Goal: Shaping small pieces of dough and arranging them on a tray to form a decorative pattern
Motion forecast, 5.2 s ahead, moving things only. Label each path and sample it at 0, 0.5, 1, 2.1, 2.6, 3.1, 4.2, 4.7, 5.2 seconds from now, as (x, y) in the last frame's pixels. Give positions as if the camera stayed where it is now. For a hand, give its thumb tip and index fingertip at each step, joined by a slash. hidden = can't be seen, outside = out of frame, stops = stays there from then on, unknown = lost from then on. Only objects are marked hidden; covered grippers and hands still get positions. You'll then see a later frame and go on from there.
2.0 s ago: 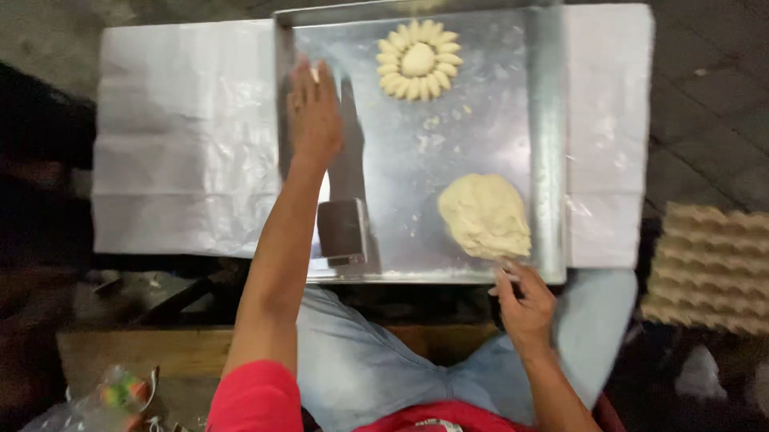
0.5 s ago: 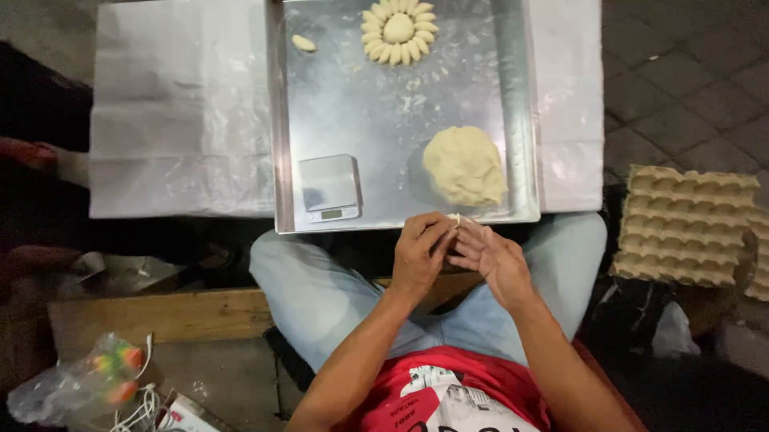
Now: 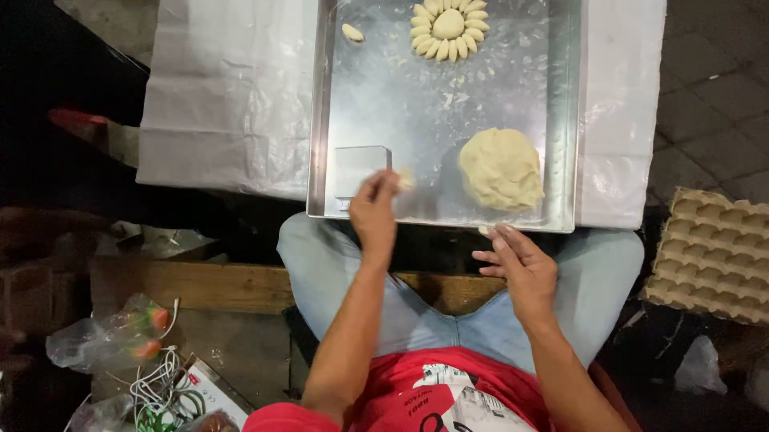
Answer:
small petal-shaped dough piece: (404, 180) (367, 166) (469, 249) hidden hidden hidden hidden hidden hidden
left hand: (395, 177)/(391, 171) (359, 171)/(355, 163) (462, 255)/(464, 244) (444, 257)/(473, 240) (480, 283)/(490, 249) (467, 279)/(474, 251) (420, 269)/(441, 226) (464, 265)/(471, 257) (451, 242)/(469, 225)
right hand: (499, 242)/(499, 225) (483, 259)/(488, 248) (466, 251)/(466, 245) (464, 307)/(466, 243) (507, 285)/(510, 224) (501, 303)/(498, 242) (409, 293)/(399, 233) unknown

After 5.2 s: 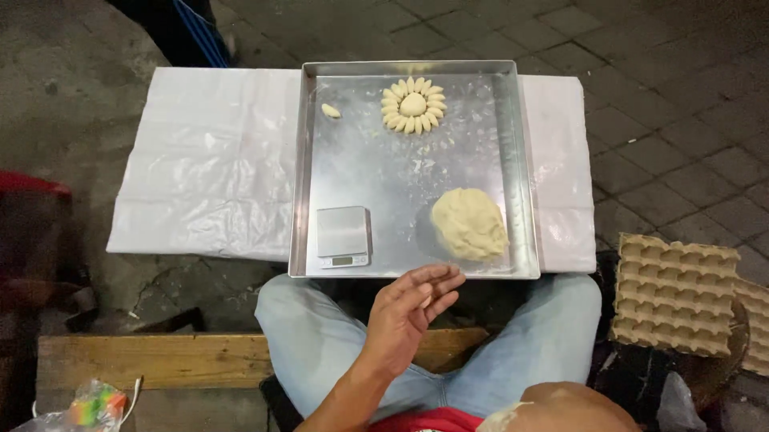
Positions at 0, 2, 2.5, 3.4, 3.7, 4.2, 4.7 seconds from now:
small petal-shaped dough piece: hidden hidden (389, 278) (380, 289) (383, 288) (383, 271) (378, 255)
left hand: (431, 287)/(446, 271) (440, 314)/(429, 246) (326, 255)/(377, 206) (333, 267)/(363, 215) (344, 262)/(369, 218) (395, 266)/(391, 254) (397, 254)/(389, 246)
right hand: (625, 429)/(580, 358) (489, 257)/(444, 218) (406, 279)/(416, 236) (385, 292)/(392, 260) (392, 290)/(398, 274) (399, 280)/(402, 259) (401, 268)/(400, 250)

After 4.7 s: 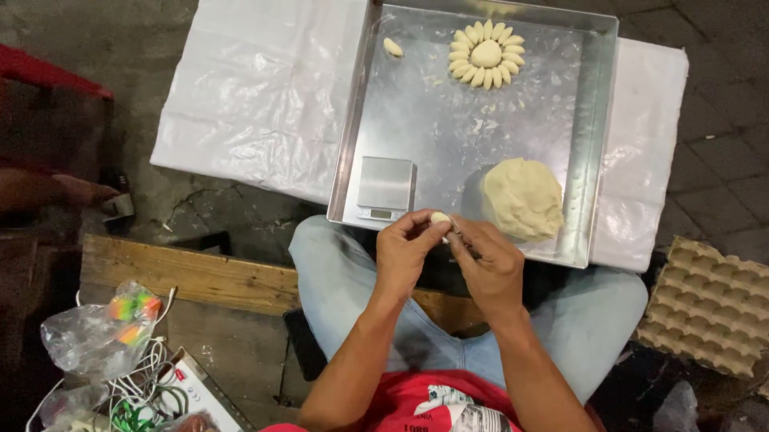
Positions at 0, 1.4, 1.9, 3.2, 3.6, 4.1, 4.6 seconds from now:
small petal-shaped dough piece: (440, 220) (402, 52) (397, 53) hidden (404, 52) (404, 52) (391, 56)
left hand: (450, 221)/(441, 210) (393, 47)/(386, 43) (396, 60)/(388, 52) (431, 72)/(404, 39) (517, 233)/(503, 190) (434, 149)/(431, 137) (386, 61)/(377, 40)
right hand: (453, 236)/(457, 216) (608, 270)/(607, 264) (608, 271)/(609, 265) (607, 271)/(612, 266) (578, 246)/(594, 235) (549, 240)/(570, 224) (561, 249)/(570, 238)

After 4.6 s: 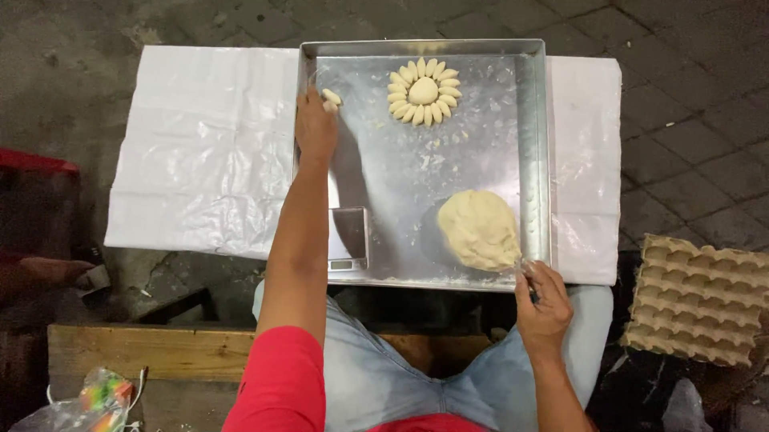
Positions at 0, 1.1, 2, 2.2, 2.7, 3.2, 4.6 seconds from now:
small petal-shaped dough piece: (328, 106) hidden (459, 327) (466, 329) (434, 290) (323, 117) hidden
left hand: (327, 109)/(315, 90) (459, 348)/(463, 272) (424, 293)/(452, 251) (440, 284)/(453, 250) (427, 265)/(434, 264) (326, 119)/(329, 119) (351, 124)/(327, 97)
right hand: (521, 276)/(527, 264) (487, 301)/(483, 277) (474, 267)/(488, 237) (493, 271)/(500, 233) (524, 265)/(504, 230) (591, 300)/(602, 284) (585, 288)/(586, 277)

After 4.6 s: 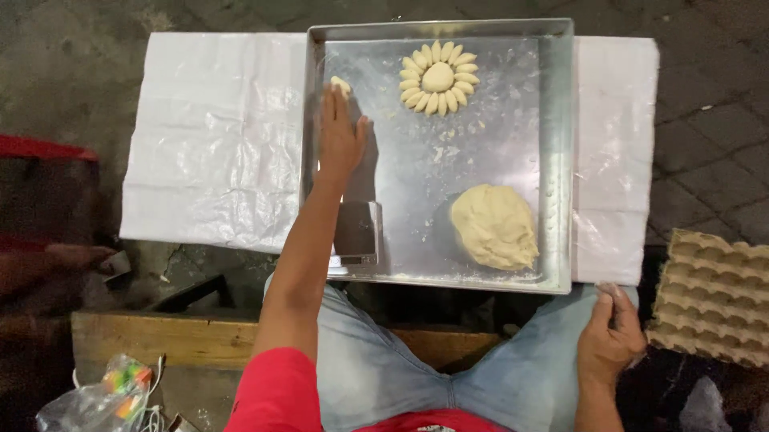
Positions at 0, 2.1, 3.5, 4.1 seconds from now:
small petal-shaped dough piece: hidden hidden (441, 267) (360, 227)
left hand: (363, 117)/(338, 89) outside (442, 268)/(436, 267) (359, 235)/(353, 228)
right hand: (607, 298)/(609, 286) (526, 258)/(536, 250) (510, 302)/(536, 265) (496, 313)/(495, 296)

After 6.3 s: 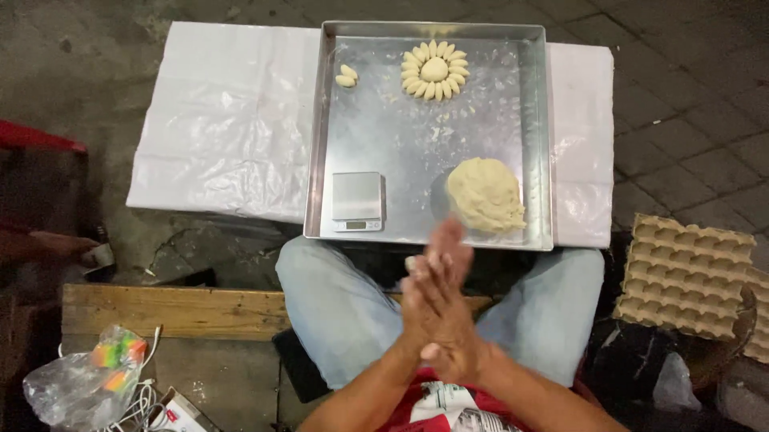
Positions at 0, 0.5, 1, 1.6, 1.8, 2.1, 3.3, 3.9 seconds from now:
small petal-shaped dough piece: hidden hidden hidden (478, 311) hidden hidden (438, 251) (434, 253)
left hand: (446, 297)/(457, 253) (467, 318)/(461, 273) (471, 327)/(466, 256) (450, 303)/(462, 233) (464, 314)/(468, 242) (526, 286)/(480, 216) (434, 255)/(432, 248) (436, 254)/(430, 244)
right hand: (474, 270)/(457, 240) (486, 295)/(484, 217) (524, 278)/(492, 208) (531, 262)/(470, 215) (532, 254)/(464, 216) (532, 258)/(458, 227) (463, 246)/(454, 213) (439, 267)/(440, 243)

